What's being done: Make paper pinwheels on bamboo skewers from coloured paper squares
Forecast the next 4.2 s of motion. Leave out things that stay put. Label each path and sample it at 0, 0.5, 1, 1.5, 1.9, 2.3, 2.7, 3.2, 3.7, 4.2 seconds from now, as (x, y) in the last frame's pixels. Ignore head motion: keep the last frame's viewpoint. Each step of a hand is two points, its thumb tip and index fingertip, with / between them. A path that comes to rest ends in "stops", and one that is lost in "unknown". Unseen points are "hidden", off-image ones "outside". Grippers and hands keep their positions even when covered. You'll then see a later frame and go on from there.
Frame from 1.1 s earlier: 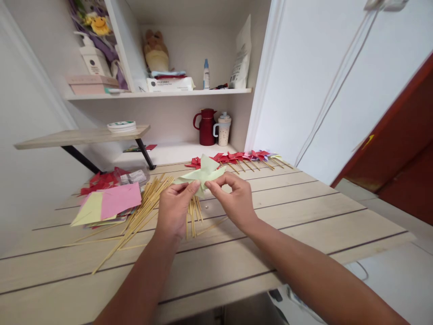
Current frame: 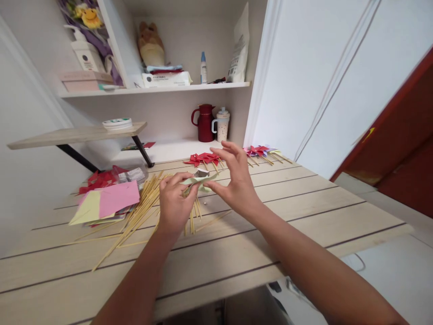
pale green paper pinwheel: (201, 181) (204, 184) (206, 186) (202, 178) (198, 182) (201, 190) (203, 191) (208, 195) (206, 199) (178, 176)
left hand: (198, 182)/(200, 185) (200, 184)/(203, 187) (196, 178)/(199, 178) (194, 178)/(201, 185) (177, 175)/(189, 178) (195, 186)/(196, 185) (203, 194)/(202, 191) (180, 177)/(194, 179) (207, 201)/(204, 201) (177, 179)/(177, 185)
right hand: (202, 181)/(208, 153) (204, 184)/(205, 185) (204, 181)/(218, 194) (202, 179)/(204, 182) (203, 177)/(203, 180) (202, 188)/(202, 187) (205, 190)/(204, 184) (205, 192)/(207, 188) (200, 196)/(203, 190) (201, 183)/(206, 177)

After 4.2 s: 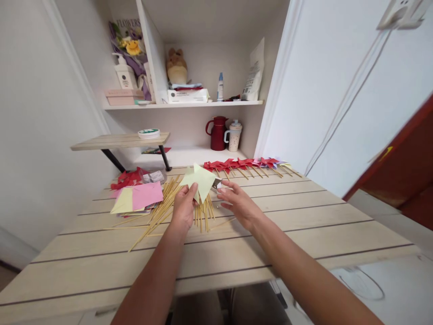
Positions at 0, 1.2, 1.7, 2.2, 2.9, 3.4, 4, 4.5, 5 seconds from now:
pale green paper pinwheel: (200, 181) (220, 198) (218, 202) (207, 186) (214, 190) (215, 188) (214, 187) (214, 187) (226, 194)
left hand: (200, 183)/(198, 188) (217, 195)/(218, 191) (218, 197)/(218, 194) (205, 186)/(204, 183) (213, 188)/(212, 185) (217, 190)/(217, 187) (218, 192)/(214, 180) (225, 197)/(217, 182) (226, 203)/(225, 187)
right hand: (219, 188)/(222, 183) (229, 192)/(233, 201) (227, 195)/(226, 200) (213, 212)/(213, 200) (218, 203)/(220, 198) (222, 199)/(223, 202) (224, 199)/(226, 202) (224, 198)/(226, 202) (221, 202)/(237, 171)

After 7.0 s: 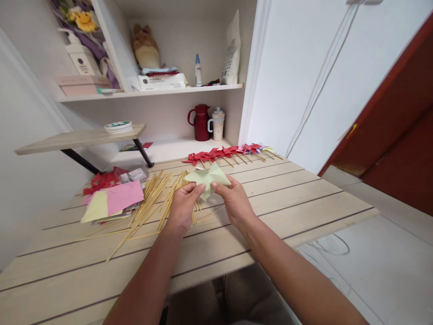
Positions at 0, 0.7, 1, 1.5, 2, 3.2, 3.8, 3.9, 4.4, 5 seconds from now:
pale green paper pinwheel: (207, 179) (196, 181) (201, 184) (200, 182) (200, 181) (205, 179) (207, 179) (206, 179) (205, 180) (208, 180)
left hand: (207, 185)/(205, 185) (195, 184)/(196, 181) (199, 186)/(200, 185) (197, 185)/(199, 183) (199, 185)/(199, 182) (204, 187)/(203, 185) (205, 187)/(205, 185) (206, 187)/(205, 185) (207, 186)/(205, 185) (208, 186)/(204, 189)
right hand: (211, 182)/(213, 178) (211, 194)/(201, 186) (210, 197)/(201, 193) (211, 194)/(203, 193) (206, 199)/(199, 197) (212, 187)/(213, 190) (213, 189)/(216, 193) (214, 189)/(217, 193) (213, 190)/(217, 195) (209, 188)/(212, 169)

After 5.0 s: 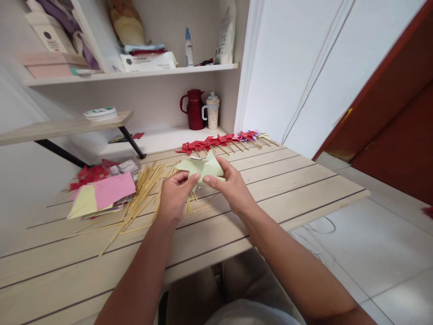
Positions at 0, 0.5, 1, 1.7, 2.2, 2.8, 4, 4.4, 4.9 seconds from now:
pale green paper pinwheel: (202, 169) (205, 176) (215, 166) (207, 165) (205, 168) (206, 170) (208, 166) (205, 166) (205, 168)
left hand: (202, 175)/(198, 178) (205, 179)/(204, 180) (187, 166)/(179, 157) (211, 176)/(206, 168) (206, 174)/(203, 169) (204, 173)/(199, 166) (212, 177)/(209, 167) (208, 175)/(204, 167) (206, 174)/(202, 170)
right hand: (203, 177)/(206, 157) (204, 177)/(208, 176) (214, 166)/(213, 163) (208, 167)/(208, 165) (206, 168)/(206, 168) (206, 170)/(206, 169) (211, 165)/(213, 170) (208, 167)/(207, 169) (206, 168)/(206, 170)

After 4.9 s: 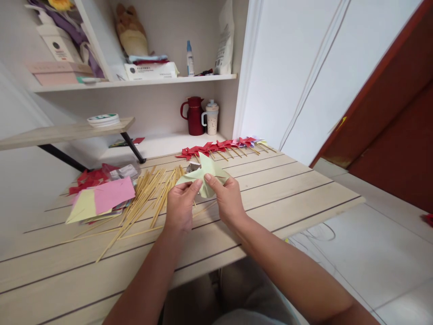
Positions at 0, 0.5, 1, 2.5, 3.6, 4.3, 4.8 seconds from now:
pale green paper pinwheel: (204, 174) (168, 162) (179, 171) (189, 170) (191, 172) (192, 172) (195, 174)
left hand: (204, 180)/(201, 176) (166, 161)/(163, 161) (179, 170)/(180, 171) (190, 173)/(188, 175) (191, 174)/(189, 178) (193, 174)/(191, 178) (195, 175)/(192, 178)
right hand: (205, 175)/(204, 176) (216, 138)/(218, 144) (199, 179)/(186, 169) (195, 172)/(197, 182) (192, 176)/(200, 181) (191, 176)/(201, 182) (202, 161)/(202, 157)

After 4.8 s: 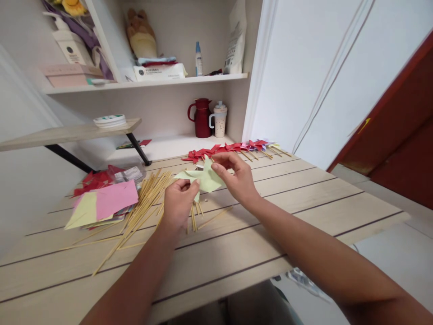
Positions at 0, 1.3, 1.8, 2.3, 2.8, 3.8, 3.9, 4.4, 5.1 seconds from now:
pale green paper pinwheel: (203, 179) (211, 169) (207, 170) (206, 172) (216, 160) (203, 177) (204, 178) (202, 177) (190, 175)
left hand: (204, 179)/(200, 182) (184, 169)/(181, 161) (215, 181)/(216, 174) (210, 178)/(211, 186) (179, 169)/(161, 161) (203, 179)/(199, 171) (203, 179)/(200, 174) (201, 177)/(198, 175) (191, 173)/(188, 167)
right hand: (212, 164)/(211, 160) (209, 167)/(212, 169) (205, 171)/(210, 173) (204, 174)/(209, 176) (214, 161)/(216, 165) (202, 176)/(207, 177) (202, 176)/(207, 178) (202, 176)/(205, 171) (203, 180)/(200, 179)

